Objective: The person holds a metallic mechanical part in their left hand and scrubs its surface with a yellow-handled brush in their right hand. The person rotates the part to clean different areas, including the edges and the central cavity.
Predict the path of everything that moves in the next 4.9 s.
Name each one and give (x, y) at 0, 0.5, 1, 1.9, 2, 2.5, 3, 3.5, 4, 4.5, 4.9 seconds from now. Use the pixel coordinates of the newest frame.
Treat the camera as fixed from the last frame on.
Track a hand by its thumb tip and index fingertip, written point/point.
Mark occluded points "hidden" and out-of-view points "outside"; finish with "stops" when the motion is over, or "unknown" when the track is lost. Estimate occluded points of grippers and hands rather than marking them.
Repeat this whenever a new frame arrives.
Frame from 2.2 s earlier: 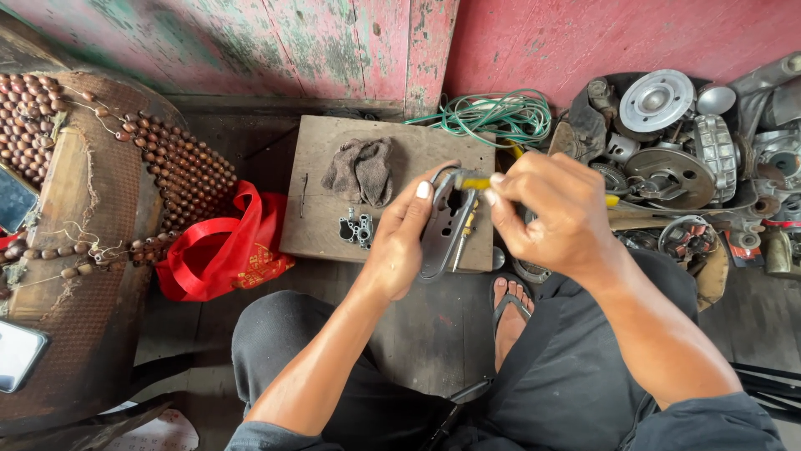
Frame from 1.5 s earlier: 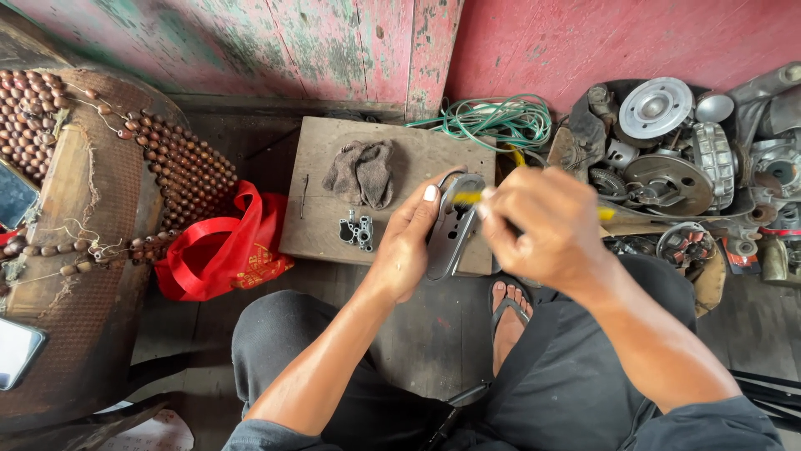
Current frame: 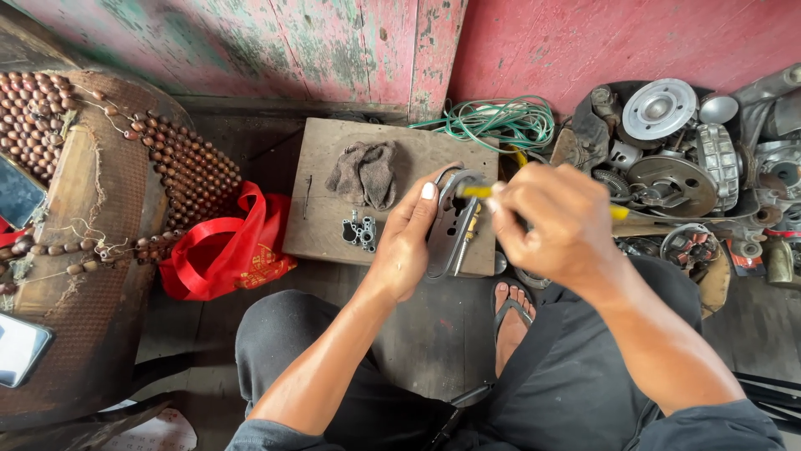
oval metal mechanical part: (449, 224) (447, 224) (449, 226) (441, 221) (440, 218) (435, 218) (429, 213) (434, 215) stops
yellow-handled brush: (483, 192) (485, 187) (485, 187) (490, 186) (485, 194) (486, 190) (462, 232) (472, 214) (467, 216) (469, 217) (449, 253)
left hand: (428, 185)/(455, 161) (427, 185)/(454, 161) (428, 187)/(456, 161) (419, 182)/(445, 159) (417, 182)/(442, 157) (413, 176)/(439, 158) (413, 172)/(437, 155) (410, 172)/(434, 157) (411, 173)/(437, 161) (418, 194)/(439, 169) (424, 186)/(441, 165)
right hand: (493, 189)/(502, 209) (495, 187)/(502, 201) (498, 187)/(502, 202) (499, 186)/(504, 198) (493, 195)/(501, 206) (494, 190)/(503, 206) (474, 228)/(484, 246) (483, 213)/(493, 232) (479, 213)/(492, 234) (477, 214)/(487, 224) (458, 242)/(475, 253)

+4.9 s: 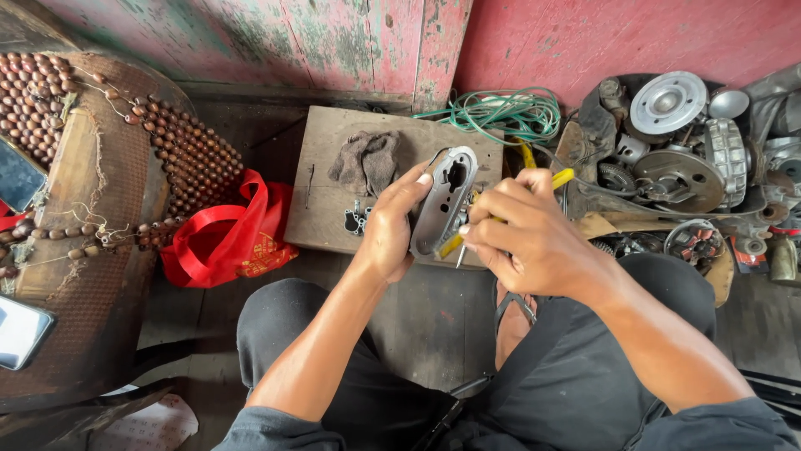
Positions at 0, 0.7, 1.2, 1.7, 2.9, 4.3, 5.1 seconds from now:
oval metal mechanical part: (442, 204) (441, 202) (443, 203) (447, 204) (443, 202) (426, 196) (444, 204)
yellow-handled brush: (454, 243) (449, 242) (462, 224) (463, 219) (442, 244) (439, 238) (454, 225)
left hand: (430, 175)/(447, 155) (429, 173)/(440, 154) (427, 178)/(442, 157) (428, 176)/(444, 156) (427, 174)/(444, 153) (396, 183)/(408, 137) (417, 193)/(430, 148)
right hand: (464, 233)/(480, 244) (462, 236)/(475, 249) (473, 215)/(486, 231) (475, 213)/(486, 224) (455, 240)/(460, 255) (447, 246)/(452, 256) (458, 236)/(463, 239)

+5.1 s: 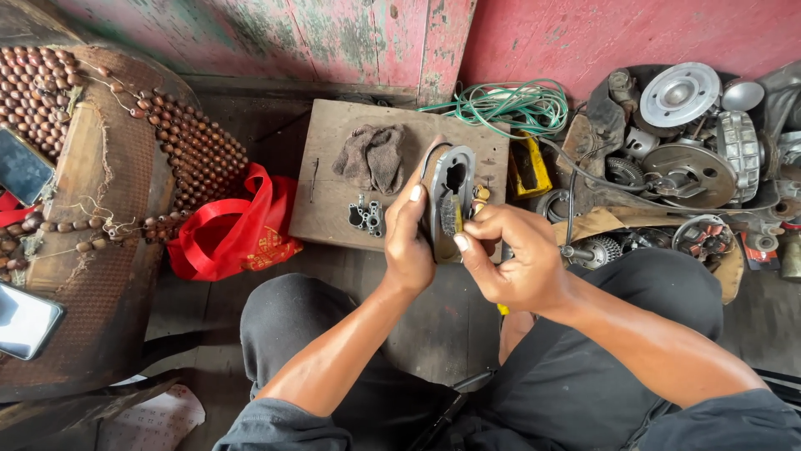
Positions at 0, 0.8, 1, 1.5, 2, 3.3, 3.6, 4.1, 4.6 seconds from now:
oval metal mechanical part: (448, 200) (425, 192) (442, 199) (422, 187) (437, 194) (419, 181) stops
yellow-handled brush: (458, 222) (439, 242) (452, 228) (436, 237) (444, 224) (465, 216) (465, 223) (454, 241) (443, 255)
left hand: (420, 189)/(434, 143) (389, 182)/(400, 134) (412, 190)/(422, 141) (387, 176)/(398, 129) (404, 183)/(415, 136) (387, 168)/(396, 124) (392, 169)/(401, 124) (390, 174)/(402, 123) (389, 178)/(397, 125)
right hand: (462, 233)/(467, 235) (445, 251)/(449, 254) (454, 236)/(459, 237) (440, 245)/(446, 250) (449, 234)/(453, 239) (477, 219)/(488, 234) (478, 222)/(489, 237) (467, 239)/(476, 250) (454, 250)/(465, 266)

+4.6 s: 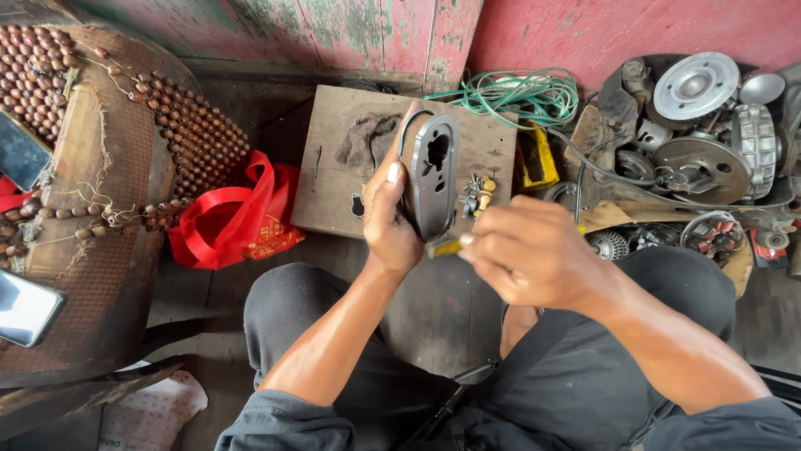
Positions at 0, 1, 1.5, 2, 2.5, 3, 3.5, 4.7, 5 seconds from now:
yellow-handled brush: (452, 248) (481, 211) (455, 248) (492, 206) (460, 233) (463, 242) (495, 192) (481, 207) (480, 205)
left hand: (399, 166)/(408, 110) (404, 160)/(422, 111) (406, 163)/(425, 118) (412, 161)/(433, 116) (414, 162)/(432, 117) (416, 169)/(434, 128) stops
right hand: (464, 243)/(475, 260) (494, 209)/(504, 227) (470, 239)/(478, 255) (504, 206)/(513, 223) (472, 230)/(479, 247) (474, 240)/(490, 255) (507, 192)/(515, 210) (493, 210)/(504, 224) (491, 206)/(502, 223)

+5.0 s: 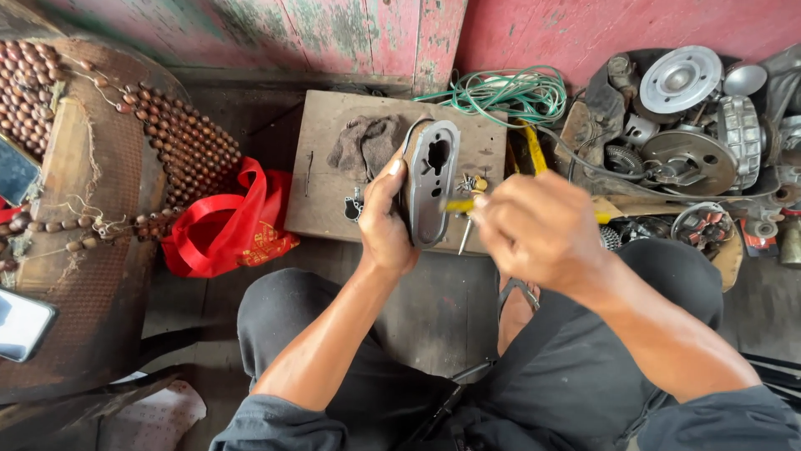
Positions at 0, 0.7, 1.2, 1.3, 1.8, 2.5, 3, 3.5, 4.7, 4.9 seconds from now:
yellow-handled brush: (466, 205) (446, 220) (463, 194) (440, 224) (446, 213) (471, 177) (463, 184) (451, 201) (482, 165) (460, 192)
left hand: (401, 167)/(417, 129) (381, 170)/(395, 123) (381, 156)/(421, 127) (382, 152)/(430, 137) (385, 150)/(431, 136) (393, 146)/(439, 134) (395, 146)/(447, 134) (389, 149)/(450, 139) (391, 164)/(435, 136) (396, 158)/(438, 132)
right hand: (477, 207)/(489, 223) (458, 230)/(462, 240) (471, 206)/(474, 218) (453, 231)/(458, 239) (456, 224)/(462, 237) (480, 185)/(483, 196) (473, 196)/(479, 211) (460, 211)/(466, 223) (488, 175)/(493, 186) (471, 204)/(472, 212)

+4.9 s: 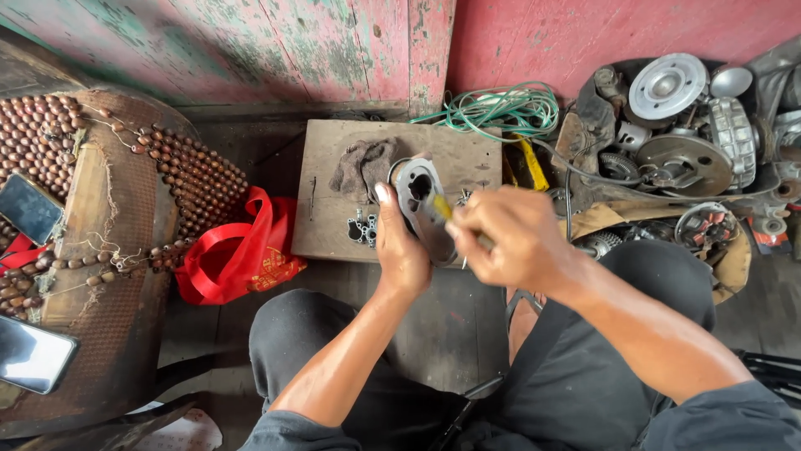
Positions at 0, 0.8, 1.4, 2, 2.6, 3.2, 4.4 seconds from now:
oval metal mechanical part: (424, 209) (430, 212) (435, 223) (455, 232) (477, 223) stops
yellow-handled brush: (446, 209) (456, 211) (457, 231) (481, 250) (513, 235) (514, 224) (522, 214)
left hand: (384, 181)/(423, 153) (387, 184)/(416, 153) (402, 196)/(431, 172) (434, 213)/(450, 185) (457, 202)/(475, 176) (463, 196)/(486, 167) (459, 203)/(480, 193)
right hand: (456, 220)/(458, 227) (466, 219)/(468, 223) (470, 234)/(477, 244) (495, 251)/(501, 262) (525, 238)/(532, 252) (527, 225)/(529, 233) (535, 211)/(537, 220)

